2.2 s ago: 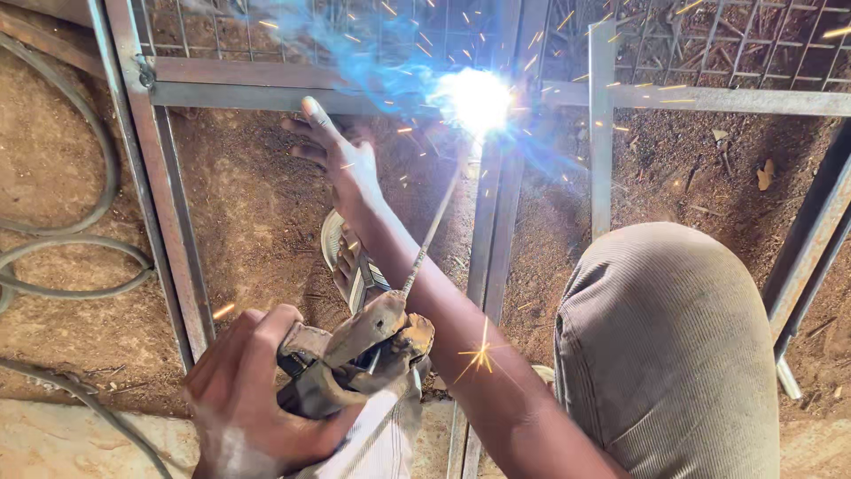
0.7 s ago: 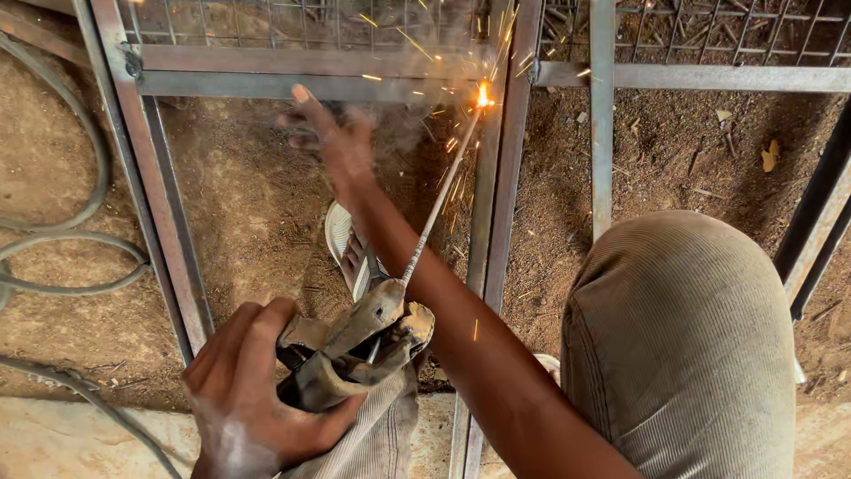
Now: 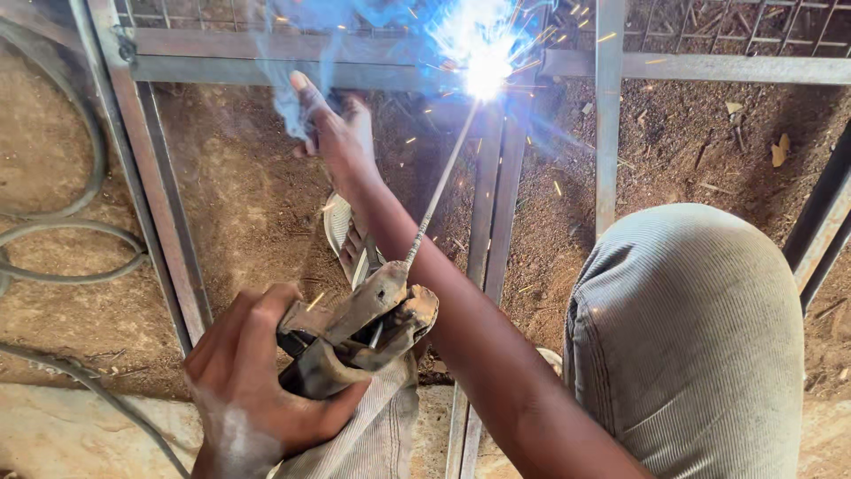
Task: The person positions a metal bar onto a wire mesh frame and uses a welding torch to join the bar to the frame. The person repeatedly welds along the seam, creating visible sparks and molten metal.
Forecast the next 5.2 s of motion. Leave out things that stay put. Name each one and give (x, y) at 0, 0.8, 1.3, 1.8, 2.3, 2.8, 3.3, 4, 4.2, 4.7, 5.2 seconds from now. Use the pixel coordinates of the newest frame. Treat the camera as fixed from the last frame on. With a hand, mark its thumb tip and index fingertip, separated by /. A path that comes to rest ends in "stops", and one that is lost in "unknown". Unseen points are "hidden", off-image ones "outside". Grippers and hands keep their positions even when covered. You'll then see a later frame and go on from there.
welding electrode holder with rod: (359, 333) (137, 324) (164, 332) (238, 299) (237, 295) (242, 296) (237, 296) (229, 293) (232, 291) (234, 288) (224, 288)
left hand: (365, 348)/(293, 286) (250, 335)/(128, 333) (235, 318)/(120, 336) (272, 303)/(205, 312) (278, 302)/(201, 309) (287, 303)/(201, 312) (281, 298)/(199, 312) (278, 298)/(190, 311) (277, 296)/(194, 307) (279, 292)/(197, 307) (271, 292)/(188, 308)
right hand: (298, 81)/(307, 97) (287, 80)/(299, 83) (311, 68)/(318, 66) (299, 169)/(310, 176) (312, 191)/(330, 178) (297, 198)/(320, 183) (297, 198)/(321, 188) (294, 202)/(315, 187) stops

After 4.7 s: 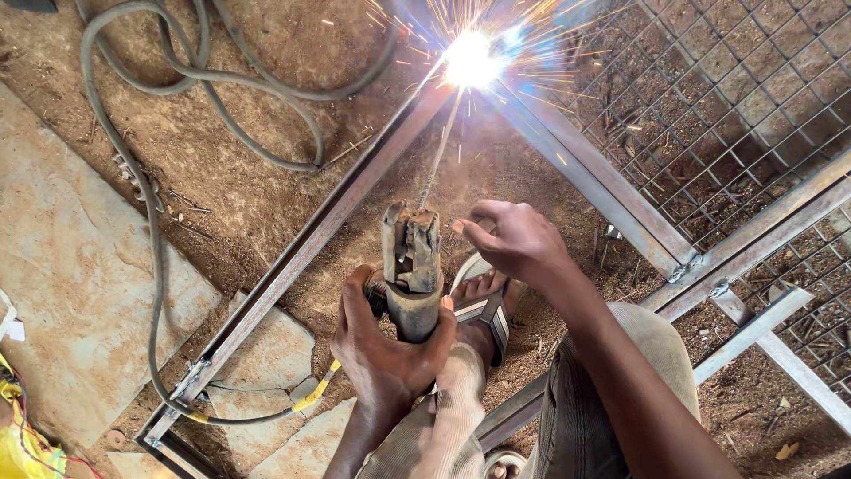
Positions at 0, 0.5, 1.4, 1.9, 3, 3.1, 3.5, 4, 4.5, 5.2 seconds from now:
welding electrode holder with rod: (412, 273) (413, 272) (412, 272) (432, 286) (446, 297) (447, 298) (448, 296) (449, 294) (453, 292) (456, 290)
left hand: (444, 304)/(372, 263) (445, 302)/(374, 263) (444, 299)/(375, 262) (452, 310)/(388, 267) (456, 327)/(400, 276) (459, 332)/(397, 275) (461, 329)/(401, 269) (461, 326)/(401, 269) (463, 326)/(404, 267) (470, 330)/(408, 280)
right hand: (460, 227)/(470, 226) (460, 227)/(470, 220) (462, 226)/(469, 226) (466, 251)/(471, 252) (460, 282)/(460, 254) (459, 285)/(464, 266) (451, 275)/(450, 255) (458, 274)/(449, 245) (457, 280)/(457, 265) (460, 256)/(450, 246)

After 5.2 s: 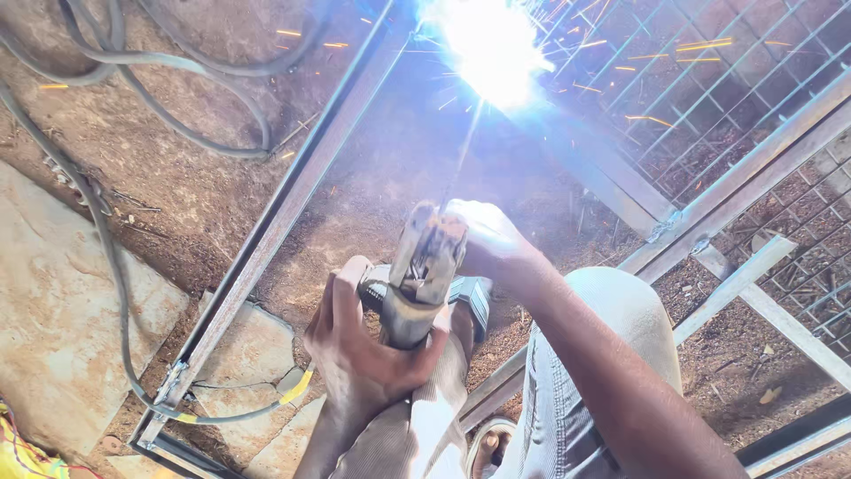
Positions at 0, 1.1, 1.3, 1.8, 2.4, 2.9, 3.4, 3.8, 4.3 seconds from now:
welding electrode holder with rod: (422, 275) (474, 318) (481, 314) (487, 315) (493, 318) (495, 318) (498, 317) stops
left hand: (440, 315)/(370, 269) (467, 344)/(432, 283) (475, 344)/(439, 284) (484, 346)/(450, 288) (490, 351)/(458, 285) (490, 351)/(460, 291) (489, 352)/(459, 284) (500, 355)/(465, 290) (496, 356)/(469, 289)
right hand: (433, 233)/(423, 223) (475, 419)/(474, 397) (480, 417)/(484, 391) (474, 409)/(488, 359) (484, 405)/(493, 360) (489, 416)/(497, 357) (493, 410)/(508, 367) (502, 409)/(508, 363) (498, 404)/(510, 361)

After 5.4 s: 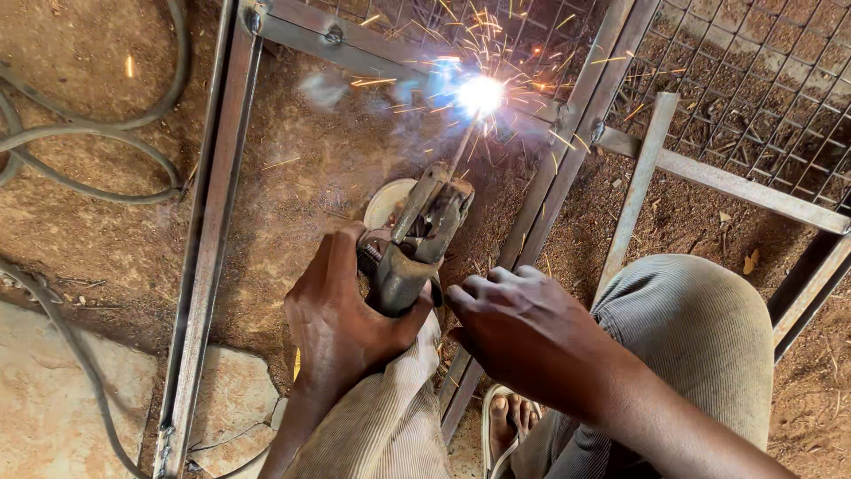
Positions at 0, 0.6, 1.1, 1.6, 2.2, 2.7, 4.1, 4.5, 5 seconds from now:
welding electrode holder with rod: (415, 246) (419, 244) (421, 242) (427, 250) (428, 225) (457, 212) (410, 255) (420, 255) (438, 263)
flat steel bar: (638, 190) (638, 190) (638, 190) (638, 190) (692, 197) (738, 247) (711, 199) (707, 197) (724, 201)
left hand: (424, 282)/(367, 225) (425, 284)/(369, 222) (430, 282)/(371, 224) (431, 271)/(369, 224) (438, 248)/(389, 187) (476, 247)/(434, 175) (406, 283)/(388, 202) (413, 287)/(402, 201) (432, 281)/(411, 206)
right hand: (458, 334)/(454, 300) (458, 338)/(460, 301) (462, 339)/(470, 301) (690, 195)/(679, 205) (640, 230)/(629, 215) (703, 248)/(702, 248) (700, 209)/(690, 201) (698, 205)/(689, 203) (716, 204)/(706, 207)

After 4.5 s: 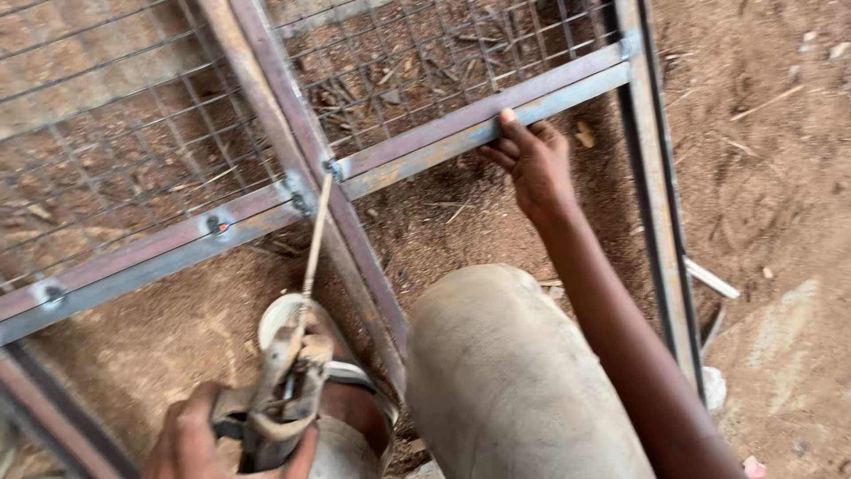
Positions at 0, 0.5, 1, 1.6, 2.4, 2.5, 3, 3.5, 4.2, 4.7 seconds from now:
welding electrode holder with rod: (282, 397) (284, 407) (288, 407) (285, 397) (303, 392) (304, 392) (310, 388) stops
left hand: (303, 421)/(219, 379) (294, 424)/(215, 389) (295, 422)/(216, 389) (295, 422)/(212, 384) (314, 413)/(231, 375) (316, 414)/(233, 377) (316, 410)/(236, 369) stops
right hand: (509, 119)/(504, 120) (519, 110)/(516, 116) (523, 107)/(524, 115) (523, 106)/(523, 115) (525, 109)/(525, 115) (525, 110)/(525, 114) (523, 109)/(527, 116) (524, 107)/(527, 111) (525, 108)/(532, 117) (523, 110)/(534, 122)

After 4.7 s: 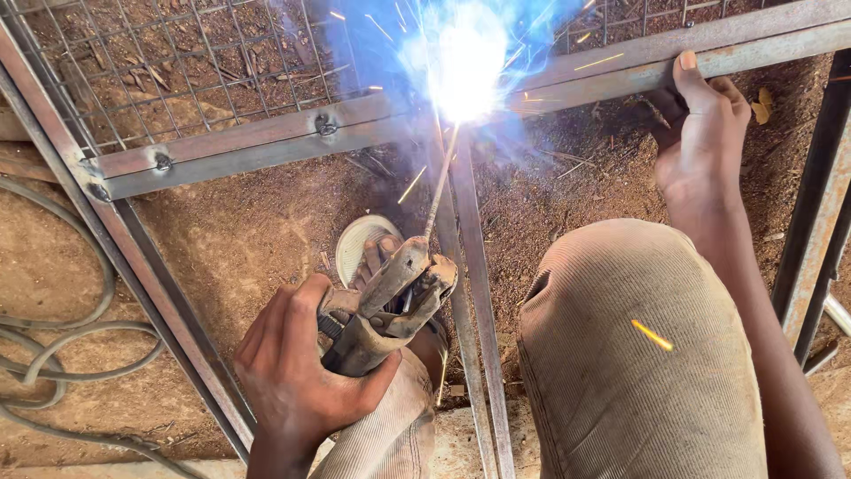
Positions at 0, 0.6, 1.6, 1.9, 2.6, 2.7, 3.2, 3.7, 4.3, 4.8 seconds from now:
welding electrode holder with rod: (387, 310) (575, 132) (764, 112) (773, 118) (767, 113) (769, 113) (767, 119) (772, 108) (775, 113) (764, 110)
flat steel bar: (662, 73) (717, 61) (625, 73) (647, 62) (651, 71) (651, 72) (660, 70) (642, 71) (690, 73) (591, 111)
left hand: (393, 336)/(326, 278) (549, 238)/(473, 135) (718, 166)/(726, 68) (719, 174)/(734, 72) (718, 170)/(730, 74) (719, 176)/(736, 80) (711, 179)/(716, 84) (719, 175)/(729, 81) (726, 173)/(742, 82) (718, 173)/(740, 87)
right hand: (687, 61)/(695, 78) (670, 62)/(649, 63) (617, 68)/(604, 72) (621, 68)/(609, 76) (635, 55)/(623, 74) (635, 62)/(625, 78) (651, 96)/(637, 105) (656, 37)/(640, 47) (676, 83)/(658, 70) (623, 72)/(603, 58)

